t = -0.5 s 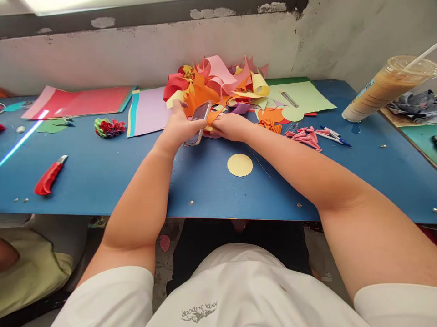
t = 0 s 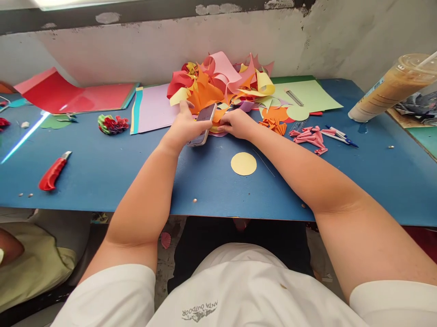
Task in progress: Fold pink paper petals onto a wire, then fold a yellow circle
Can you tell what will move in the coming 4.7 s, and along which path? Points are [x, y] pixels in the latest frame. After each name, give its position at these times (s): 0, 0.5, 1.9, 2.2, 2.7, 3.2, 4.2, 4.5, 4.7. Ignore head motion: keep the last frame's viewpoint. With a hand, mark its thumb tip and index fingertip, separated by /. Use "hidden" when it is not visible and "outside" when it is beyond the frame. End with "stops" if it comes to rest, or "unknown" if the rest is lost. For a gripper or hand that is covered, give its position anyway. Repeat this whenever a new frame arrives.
stack of yellow paper circles: [216, 130] [216, 128] hidden [257, 148] [258, 136] [257, 130] stops
smartphone: [203, 124] [202, 122] [219, 121] [211, 128] stops
left hand: [210, 129]/[196, 108] [210, 124]/[193, 109] [220, 139]/[213, 114] [239, 148]/[237, 133] [248, 171]/[247, 146] [246, 174]/[243, 152] [245, 180]/[243, 154] [243, 180]/[241, 159] [242, 177]/[236, 164]
right hand: [219, 126]/[220, 129] [218, 133]/[215, 128] [258, 131]/[251, 132] [264, 154]/[259, 159] [263, 141]/[263, 147] [259, 158]/[255, 154] [241, 176]/[245, 157] [241, 176]/[247, 161] [247, 165]/[251, 156]

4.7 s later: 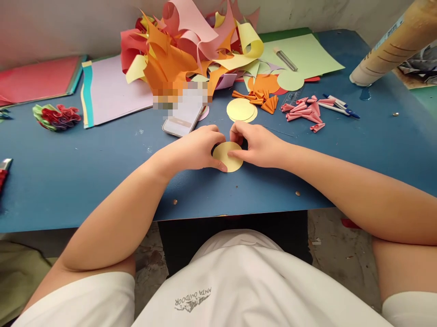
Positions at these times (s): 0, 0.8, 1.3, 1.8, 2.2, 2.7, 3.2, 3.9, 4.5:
yellow paper circle: [228, 156] [237, 147] [242, 149] stops
left hand: [227, 170]/[219, 154] [241, 163]/[235, 149] [240, 157]/[235, 165] [237, 155]/[237, 158] [237, 158]/[240, 164] [236, 157]/[241, 164] [237, 157]/[242, 162] [239, 158]/[240, 162] [238, 158]/[238, 165]
right hand: [232, 155]/[234, 144] [247, 153]/[249, 159] [251, 155]/[247, 162] [249, 157]/[250, 161] [249, 157]/[251, 162] [249, 158]/[250, 163] [249, 160]/[251, 165] [249, 159]/[252, 165] [249, 165]/[248, 166]

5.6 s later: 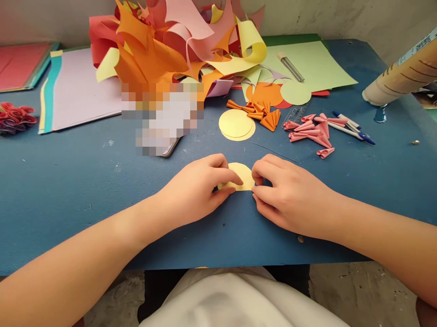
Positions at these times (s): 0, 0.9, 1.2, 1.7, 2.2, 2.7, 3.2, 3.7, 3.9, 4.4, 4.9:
yellow paper circle: [239, 177] [235, 178] [242, 181] [233, 190] stops
left hand: [229, 186]/[238, 188] [226, 194]/[224, 180] [225, 183]/[229, 193] [226, 208]/[220, 203] [226, 196]/[211, 205] [227, 201]/[211, 206] [224, 207]/[210, 205] [227, 204]/[211, 204] [227, 202]/[211, 204] [228, 194]/[209, 203] [223, 189]/[206, 195]
right hand: [255, 193]/[263, 203] [242, 192]/[245, 180] [243, 198]/[243, 189] [245, 197]/[240, 201] [239, 199]/[238, 197] [239, 199]/[236, 199] [241, 203]/[241, 204] [240, 201]/[238, 200] [239, 198]/[237, 197] [237, 196]/[233, 192] [237, 196]/[231, 188]

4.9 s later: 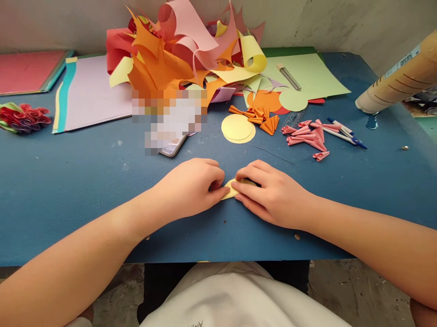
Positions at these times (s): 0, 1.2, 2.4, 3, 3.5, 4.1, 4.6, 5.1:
yellow paper circle: [231, 188] [240, 189] [235, 191] [239, 181] [234, 180] [237, 174] [245, 188] [247, 188]
left hand: [225, 188]/[209, 193] [224, 188]/[229, 194] [226, 202]/[229, 184] [241, 204]/[244, 173] [238, 182]/[242, 157] [248, 195]/[237, 177] [255, 193]/[240, 199] [258, 194]/[248, 189]
right hand: [238, 195]/[232, 187] [258, 202]/[267, 212] [243, 196]/[245, 194] [255, 180]/[246, 186] [252, 186]/[247, 188] [252, 175]/[251, 179] [251, 196]/[255, 184] [251, 199]/[263, 176]

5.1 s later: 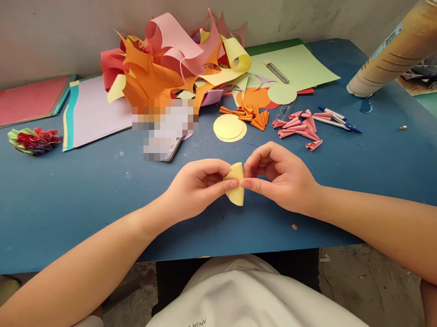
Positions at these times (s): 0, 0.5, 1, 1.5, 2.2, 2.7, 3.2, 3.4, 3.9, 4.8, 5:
yellow paper circle: [236, 183] [229, 171] [229, 167] [228, 166] [231, 165] [227, 174] [227, 181] [226, 181] [227, 181] [227, 184] [227, 186]
left hand: [246, 188]/[239, 184] [239, 177]/[234, 171] [241, 175]/[240, 163] [245, 179]/[243, 173] [239, 168]/[236, 165] [243, 184]/[221, 161] [246, 196]/[234, 187] [245, 194]/[233, 188] [249, 193]/[233, 188] [252, 202]/[238, 181] [250, 205]/[237, 186]
right hand: [238, 193]/[252, 171] [241, 188]/[237, 177] [242, 173]/[239, 177] [237, 185]/[241, 185] [240, 173]/[245, 176] [242, 175]/[247, 181] [237, 184]/[242, 184] [237, 186]/[242, 186] [242, 181]/[244, 187] [238, 188]/[245, 190] [240, 183]/[246, 193]

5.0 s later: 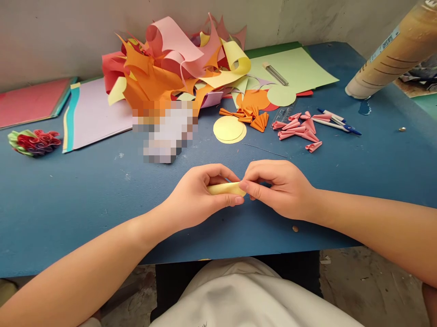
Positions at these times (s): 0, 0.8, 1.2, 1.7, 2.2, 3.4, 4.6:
yellow paper circle: [227, 188] [226, 177] [229, 186] [234, 176] [233, 177] [233, 176] [236, 176]
left hand: [250, 207]/[237, 188] [243, 187]/[231, 163] [245, 194]/[238, 172] [232, 179]/[222, 159] [225, 182]/[216, 181] [227, 186]/[226, 185] [238, 188]/[235, 166]
right hand: [240, 185]/[246, 195] [245, 179]/[248, 186] [239, 190]/[242, 193] [244, 179]/[249, 188] [242, 177]/[241, 183] [234, 191]/[236, 154] [235, 190]/[234, 166]

